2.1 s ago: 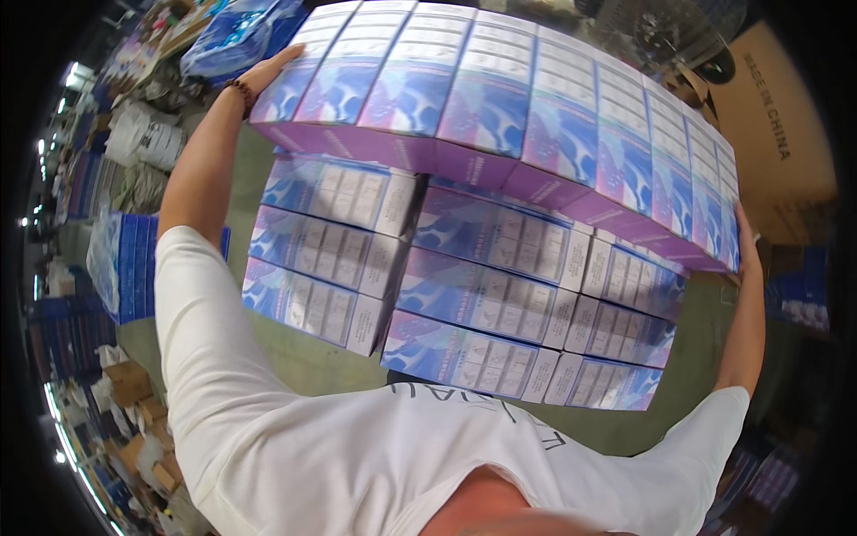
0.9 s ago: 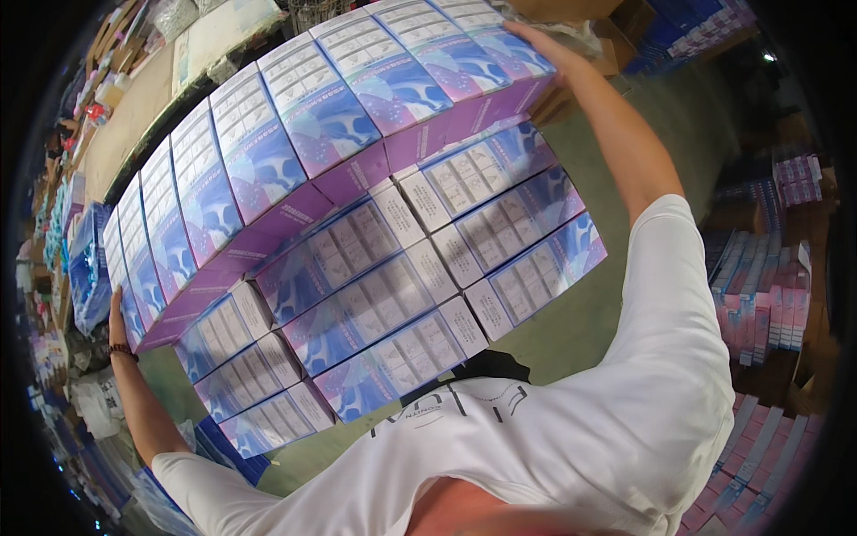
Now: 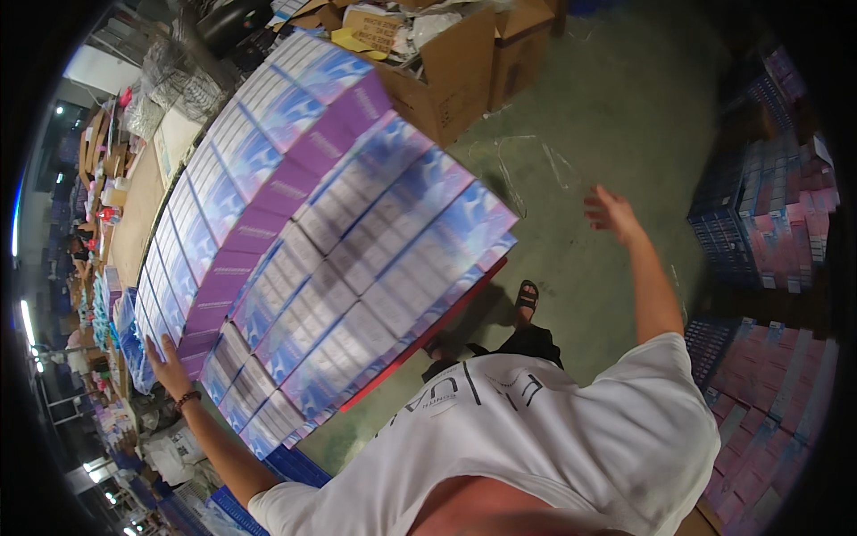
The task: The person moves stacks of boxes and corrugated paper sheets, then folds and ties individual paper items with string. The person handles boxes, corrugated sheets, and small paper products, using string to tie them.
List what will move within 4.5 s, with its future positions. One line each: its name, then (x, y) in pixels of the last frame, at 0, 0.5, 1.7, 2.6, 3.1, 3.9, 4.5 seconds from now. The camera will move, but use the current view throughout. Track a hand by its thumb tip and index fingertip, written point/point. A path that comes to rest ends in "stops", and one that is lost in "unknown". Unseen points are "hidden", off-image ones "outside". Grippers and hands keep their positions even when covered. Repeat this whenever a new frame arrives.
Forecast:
row of blue and purple boxes: (234, 194) (207, 248) stops
left hand: (161, 338)/(146, 336) (295, 206)/(258, 200) (386, 501)/(375, 491) (300, 484)/(305, 482) (219, 400)/(222, 395) (191, 312)/(198, 308) (186, 290)/(194, 285)
right hand: (598, 185)/(591, 191) (625, 316)/(620, 321) (467, 368)/(479, 364) (395, 435)/(406, 431) (348, 450)/(358, 445) (256, 396)/(267, 395) (236, 383)/(246, 381)

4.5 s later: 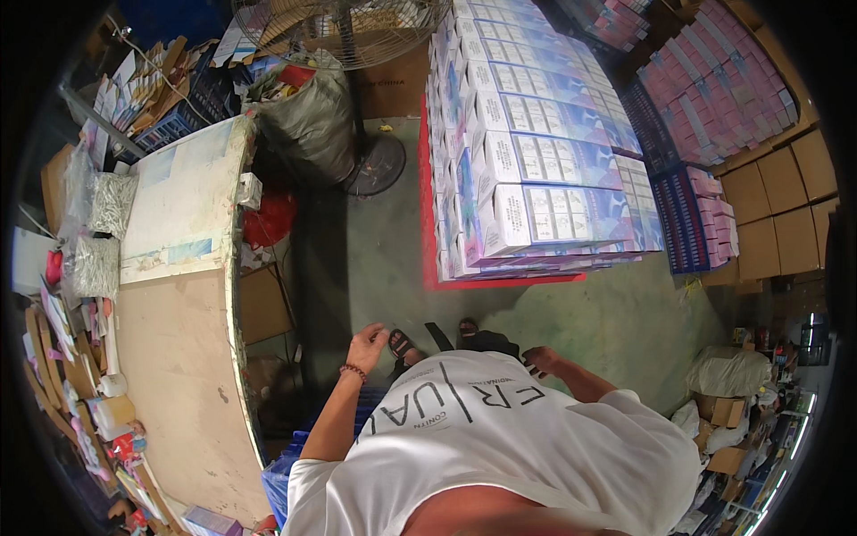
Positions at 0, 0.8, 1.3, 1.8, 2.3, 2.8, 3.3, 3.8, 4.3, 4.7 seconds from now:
row of blue and purple boxes: (542, 94) (542, 94) (542, 94) (542, 94) (542, 94) (542, 94) (542, 94) (542, 94) (512, 73) (507, 75)
left hand: (385, 333)/(381, 327) (526, 318)/(517, 308) (535, 313)/(529, 300) (537, 277)/(501, 267) (534, 254)/(491, 256) (554, 245)/(513, 259) (513, 287)/(488, 296) (559, 301)/(533, 306) (572, 325)/(548, 330) (574, 327)/(547, 334)
right hand: (526, 358)/(522, 355) (606, 328)/(602, 327) (594, 348)/(589, 345) (642, 379)/(638, 378) (666, 250)/(660, 244) (681, 274)/(678, 276) (644, 126)/(639, 126) (557, 10)/(542, 12) outside/(473, 6) outside/(484, 8)

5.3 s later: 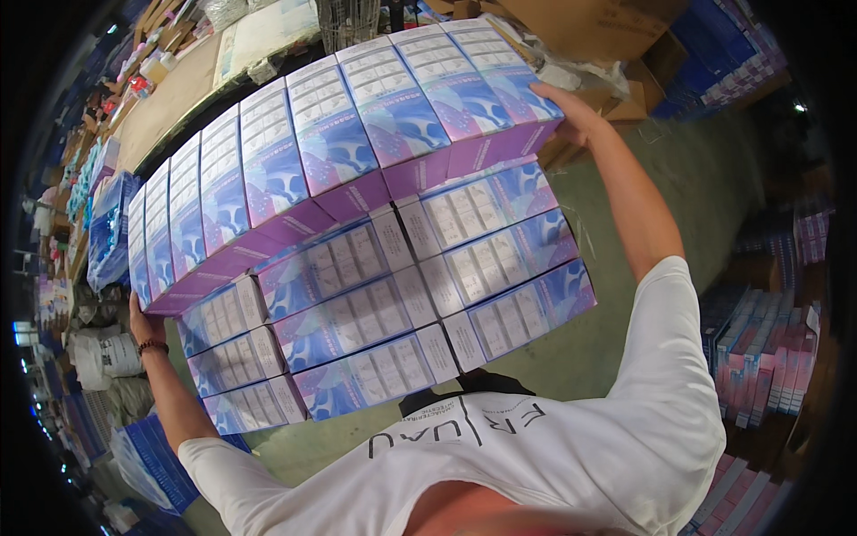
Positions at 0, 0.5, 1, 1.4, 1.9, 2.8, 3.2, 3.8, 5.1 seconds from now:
row of blue and purple boxes: (305, 158) (306, 154) (303, 153) (306, 154) (323, 144) stops
left hand: (133, 293)/(143, 283) (135, 294)/(145, 285) (133, 290)/(145, 282) (134, 287)/(144, 278) (146, 344)/(138, 341) (501, 111)/(465, 85) (511, 105)/(481, 84) (513, 96)/(467, 97) (652, 309)/(636, 340)
right hand: (533, 85)/(522, 96) (528, 73)/(519, 89) (527, 76)/(514, 91) (543, 73)/(523, 90) (659, 300)/(648, 299) (632, 256)/(628, 249) (599, 219)/(594, 219) (533, 155)/(530, 160) (534, 157)/(534, 157)

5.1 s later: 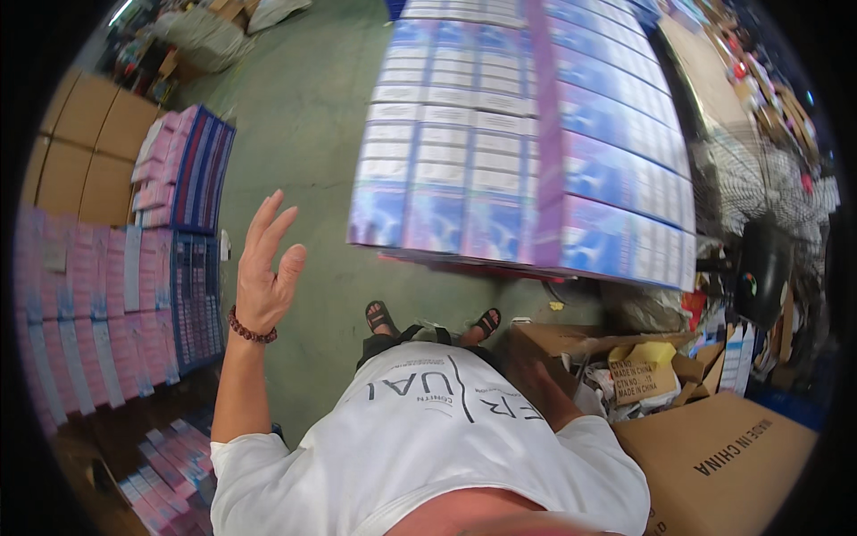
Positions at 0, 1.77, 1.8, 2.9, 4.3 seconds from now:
red plastic crate stacked with boxes: (455, 154) (455, 154) (455, 154) (455, 159) (430, 166)
left hand: (305, 247)/(294, 211) (321, 95)/(323, 99) (326, 91)/(329, 95) (419, 88)/(420, 95) (420, 91)/(422, 93)
right hand: (520, 365)/(520, 366) (313, 243)/(315, 248) (313, 239)/(314, 244) (393, 228)/(399, 231) (392, 268)/(389, 259)

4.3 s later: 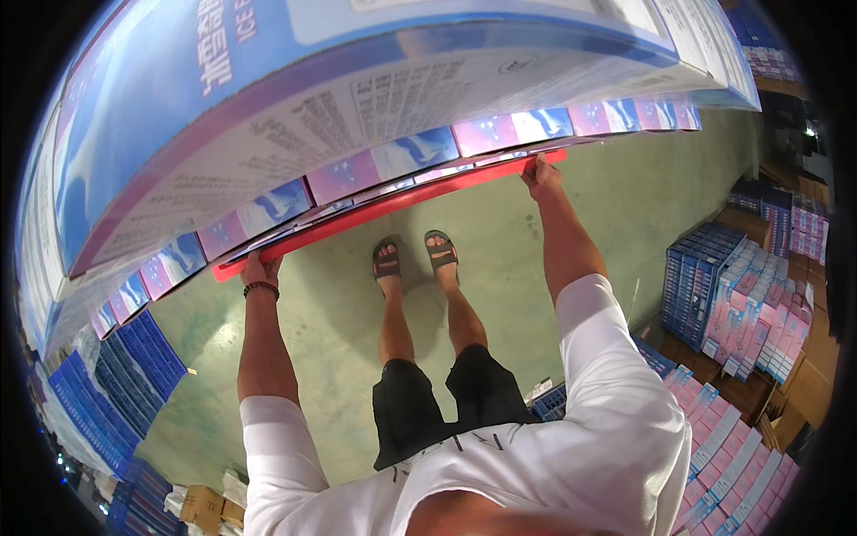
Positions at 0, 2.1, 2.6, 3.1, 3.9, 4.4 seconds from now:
red plastic crate stacked with boxes: (388, 147) (343, 105) stops
left hand: (256, 248)/(257, 246) (293, 304)/(306, 308) (269, 376)/(267, 368) (217, 398)/(216, 391) (128, 371)/(132, 362) (94, 325)/(98, 322)
right hand: (540, 153)/(531, 162) (545, 311)/(546, 311) (495, 306)/(489, 307) (435, 437)/(432, 438) (265, 393)/(272, 389) (122, 222)/(131, 221)

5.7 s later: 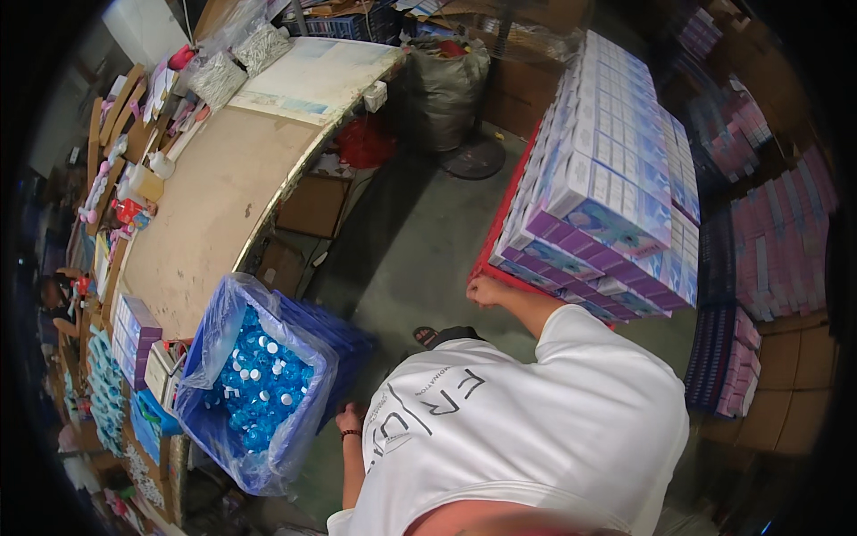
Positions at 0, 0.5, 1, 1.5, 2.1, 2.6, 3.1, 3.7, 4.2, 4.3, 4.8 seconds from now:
left hand: (351, 402)/(351, 401) (357, 409)/(355, 409) (361, 391)/(363, 392) (384, 447)/(386, 446) (363, 523)/(366, 532) (331, 530)/(338, 528) (262, 505)/(264, 503) outside (223, 523)/(226, 521) (219, 525)/(222, 523) outside
right hand: (468, 296)/(468, 297) (438, 284)/(437, 284) (475, 298)/(476, 299) (391, 276)/(395, 277) (311, 284)/(329, 278) (343, 260)/(357, 258) (247, 318)/(254, 308) (186, 449)/(183, 441) (183, 428)/(179, 421) (185, 426)/(181, 418) (185, 421)/(185, 414)

